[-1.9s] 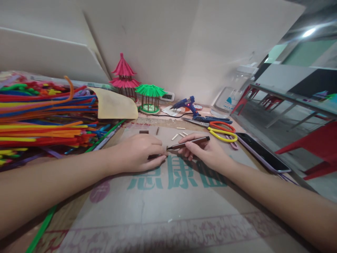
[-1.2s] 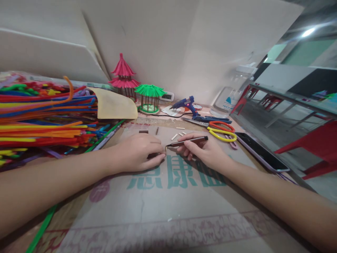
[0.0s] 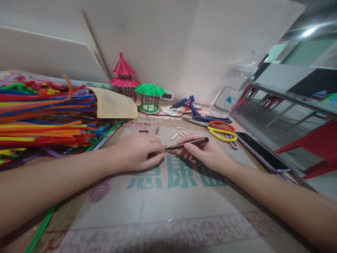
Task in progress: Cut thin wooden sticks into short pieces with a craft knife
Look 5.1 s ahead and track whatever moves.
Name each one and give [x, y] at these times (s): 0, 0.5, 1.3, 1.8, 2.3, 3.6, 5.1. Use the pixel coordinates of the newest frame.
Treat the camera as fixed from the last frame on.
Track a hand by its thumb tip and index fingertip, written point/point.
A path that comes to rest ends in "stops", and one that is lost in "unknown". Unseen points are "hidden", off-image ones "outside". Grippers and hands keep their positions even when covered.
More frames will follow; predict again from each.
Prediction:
left hand: [165, 156]/[161, 158] [165, 156]/[160, 158] [165, 155]/[159, 158] [164, 155]/[158, 158] [164, 154]/[159, 158] [163, 152]/[164, 150] [165, 155]/[164, 145]

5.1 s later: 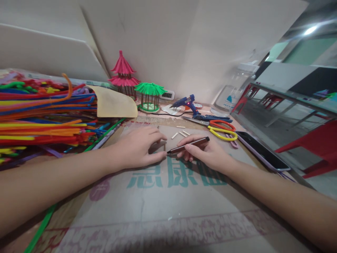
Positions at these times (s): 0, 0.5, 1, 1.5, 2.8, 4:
brown marker pen: [188, 145] [187, 144] [194, 133] [201, 128] [196, 132] [198, 132]
short wooden stick piece: [165, 148] [165, 148] [161, 133] hidden [150, 125] [150, 125]
left hand: [165, 154]/[165, 144] [165, 153]/[163, 147] [162, 143]/[162, 138] [173, 139]/[178, 135] [162, 147]/[162, 147] [158, 132]/[154, 128]
right hand: [181, 147]/[178, 148] [182, 145]/[178, 145] [189, 131]/[185, 133] [198, 124]/[191, 127] [194, 130]/[187, 130] [194, 129]/[188, 130]

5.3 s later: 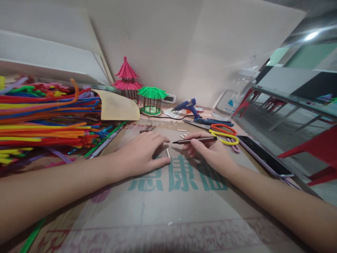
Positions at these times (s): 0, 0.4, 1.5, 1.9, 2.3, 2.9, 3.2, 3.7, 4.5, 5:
brown marker pen: [195, 141] [192, 143] [191, 144] [192, 146] stops
left hand: [168, 161]/[167, 148] [163, 160]/[170, 161] [164, 163]/[170, 163] [163, 165]/[172, 166] [163, 161]/[171, 160] [163, 157]/[172, 154] [163, 157]/[171, 154] stops
right hand: [188, 140]/[185, 141] [186, 143]/[183, 143] [183, 145]/[183, 145] [184, 146]/[184, 147] stops

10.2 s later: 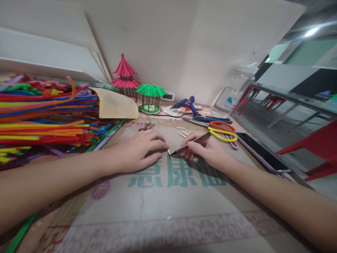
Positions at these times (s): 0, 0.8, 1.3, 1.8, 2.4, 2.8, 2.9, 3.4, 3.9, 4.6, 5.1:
left hand: [162, 154]/[168, 152] [162, 154]/[169, 153] [162, 154]/[170, 152] [160, 161]/[171, 161] stops

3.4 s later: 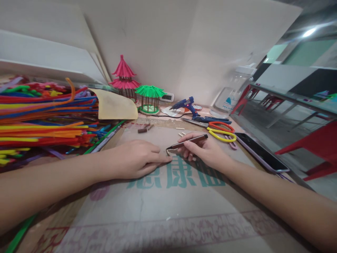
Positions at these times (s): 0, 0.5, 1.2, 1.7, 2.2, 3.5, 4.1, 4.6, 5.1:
left hand: [159, 163]/[171, 163] [159, 163]/[171, 163] [160, 163]/[171, 164] [160, 163]/[170, 164] [161, 161]/[170, 161] [159, 153]/[167, 153] stops

